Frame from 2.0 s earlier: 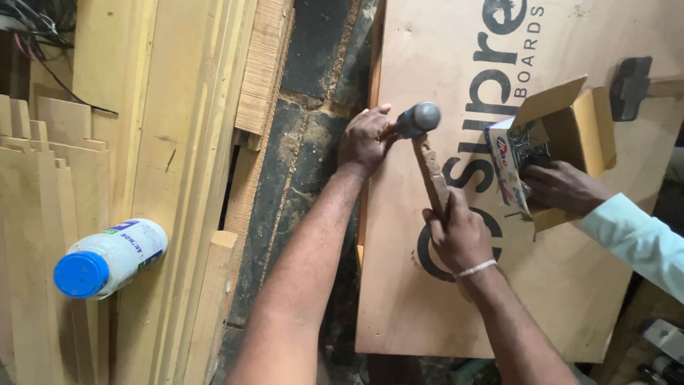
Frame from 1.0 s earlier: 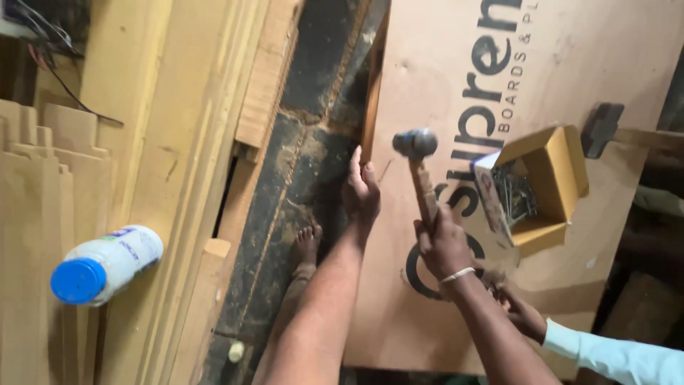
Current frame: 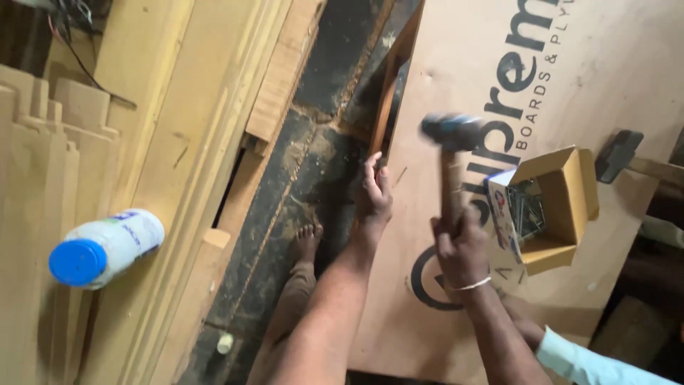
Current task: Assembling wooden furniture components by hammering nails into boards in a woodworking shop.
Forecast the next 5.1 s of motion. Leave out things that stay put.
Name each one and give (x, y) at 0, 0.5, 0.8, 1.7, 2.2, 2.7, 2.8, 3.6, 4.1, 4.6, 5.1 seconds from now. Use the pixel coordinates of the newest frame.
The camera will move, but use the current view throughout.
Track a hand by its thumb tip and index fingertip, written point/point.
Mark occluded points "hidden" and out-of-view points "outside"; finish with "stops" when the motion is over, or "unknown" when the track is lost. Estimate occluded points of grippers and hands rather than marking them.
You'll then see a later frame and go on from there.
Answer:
blue-headed hammer with wooden handle: (452, 171) (483, 152) (431, 193) (436, 195) (419, 176) (440, 206) (467, 212) (422, 193) (440, 186) (431, 306) (425, 314)
left hand: (382, 163)/(375, 147) (378, 161)/(373, 147) (382, 159)/(378, 145) (373, 156)/(370, 145) (482, 178)/(483, 175) (513, 190)/(508, 191) (514, 190)/(509, 191) (549, 194)/(551, 190) (331, 253)/(327, 252) (339, 255)/(341, 251) (341, 299)/(341, 294)
right hand: (438, 223)/(452, 216) (454, 210)/(468, 199) (439, 229)/(450, 219) (438, 235)/(451, 222) (432, 232)/(450, 222) (481, 236)/(474, 225) (535, 227)/(487, 225) (440, 237)/(448, 228) (439, 230)/(453, 230) (434, 338)/(446, 333) (428, 345)/(443, 333)

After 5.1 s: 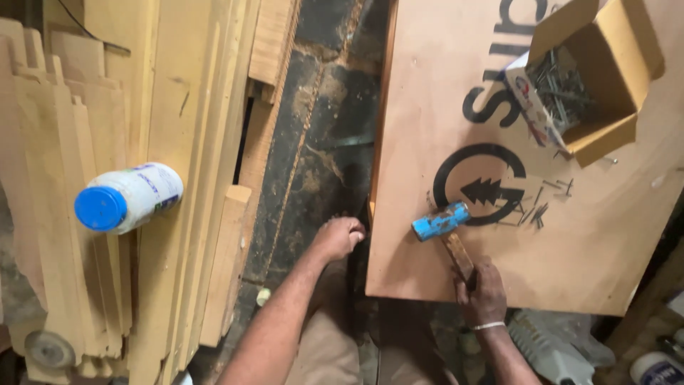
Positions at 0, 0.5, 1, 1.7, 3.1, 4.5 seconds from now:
blue-headed hammer with wooden handle: (453, 246) (452, 245) (453, 247) (438, 273) (452, 266) (443, 265)
steel nail: hidden hidden hidden (377, 235) (386, 211) (391, 223)
left hand: (362, 237)/(362, 232) (361, 248)/(362, 244) (361, 250)/(360, 246) (370, 233)/(366, 228) (390, 213)/(390, 204) (385, 217)/(376, 200)
right hand: (459, 277)/(474, 263) (454, 274)/(469, 263) (452, 274)/(468, 263) (436, 301)/(438, 291) (447, 283)/(440, 281) (427, 293)/(442, 277)

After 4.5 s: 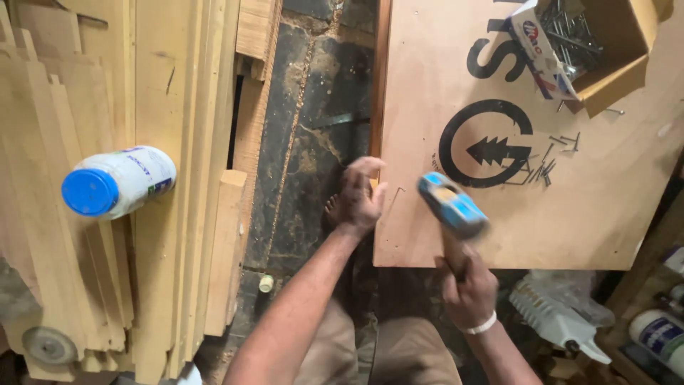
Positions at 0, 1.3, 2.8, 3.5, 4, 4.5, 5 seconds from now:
blue-headed hammer with wooden handle: (454, 230) (428, 207) (495, 296) (450, 233) (440, 256) (445, 262) (441, 258)
left hand: (390, 187)/(381, 170) (384, 183)/(369, 165) (383, 189)/(368, 173) (383, 194)/(364, 185) (500, 171)/(500, 166) (524, 170)/(524, 160) (505, 162)/(503, 153)
right hand: (439, 259)/(454, 242) (430, 244)/(440, 234) (447, 271)/(448, 273) (437, 255)/(453, 241) (443, 277)/(452, 260) (446, 273)/(454, 258) (448, 274)/(454, 257)

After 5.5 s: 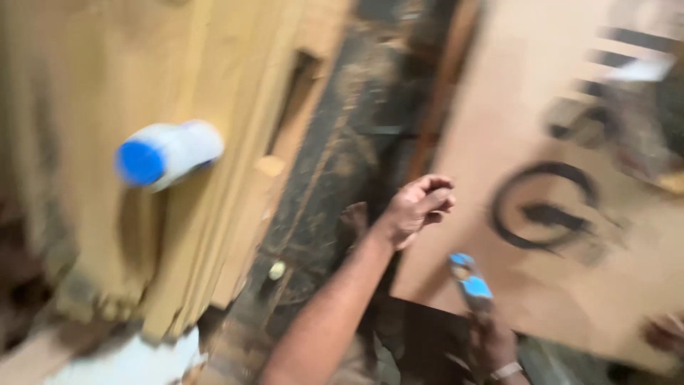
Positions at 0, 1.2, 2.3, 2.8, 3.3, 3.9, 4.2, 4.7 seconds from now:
blue-headed hammer with wooden handle: (477, 297) hidden (454, 304) (460, 311) (456, 310) (458, 313) (472, 310) (485, 216)
steel nail: hidden hidden hidden hidden hidden hidden (427, 142) (449, 160)
left hand: (442, 190)/(448, 185) (339, 175)/(335, 172) (523, 189)/(533, 184) (425, 153)/(421, 148) (425, 167)/(423, 154) (435, 164)/(425, 152) (425, 136)/(412, 139) (438, 153)/(439, 156)

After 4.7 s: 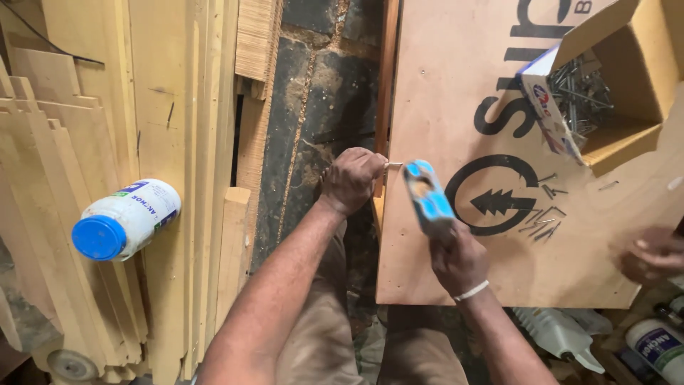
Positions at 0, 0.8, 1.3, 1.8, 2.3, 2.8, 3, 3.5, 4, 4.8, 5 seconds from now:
blue-headed hammer with wooden handle: (434, 212) (464, 231) (466, 228) (479, 202) (464, 193) (527, 187) (468, 189) (450, 195) (449, 188) (601, 276) (453, 175)
steel nail: (393, 164) (416, 155) (414, 152) (413, 153) (413, 163) (410, 171) stops
left hand: (379, 165)/(379, 168) (417, 157)/(414, 149) (418, 150)/(414, 145) (415, 155)/(413, 145) (415, 158)/(401, 145) (397, 164)/(380, 145) (387, 170)/(380, 156) (389, 167)/(388, 177) (388, 166)/(389, 174) (389, 165)/(389, 171) (389, 167)/(388, 163)
right hand: (433, 233)/(445, 225) (455, 254)/(449, 252) (456, 254)/(453, 254) (462, 237)/(468, 229) (457, 224)/(472, 206) (487, 234)/(505, 217) (460, 232)/(472, 222) (462, 227)/(472, 212) (458, 220)/(466, 209) (479, 239)/(484, 243) (455, 217)/(464, 206)

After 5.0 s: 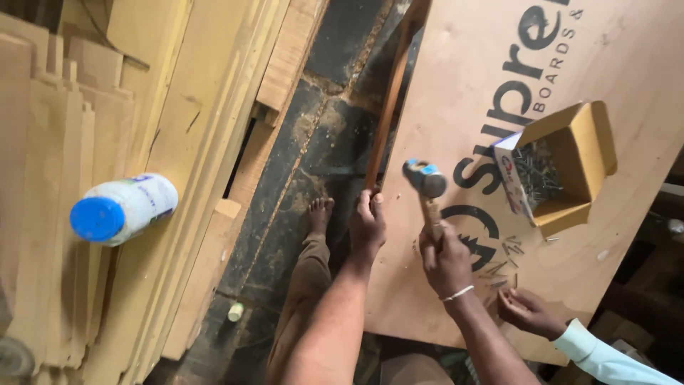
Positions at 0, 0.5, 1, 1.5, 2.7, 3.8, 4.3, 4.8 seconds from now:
blue-headed hammer with wooden handle: (430, 205) (455, 214) (453, 213) (431, 253) (437, 276) hidden (513, 3) (605, 9)
left hand: (377, 190)/(376, 188) (375, 189)/(373, 188) (373, 188)/(369, 186) (374, 190)/(371, 192) (471, 260)/(471, 265) outside outside outside
right hand: (427, 241)/(435, 233) (435, 243)/(444, 240) (431, 247)/(440, 241) (409, 249)/(424, 242) (437, 313)/(436, 310) unknown

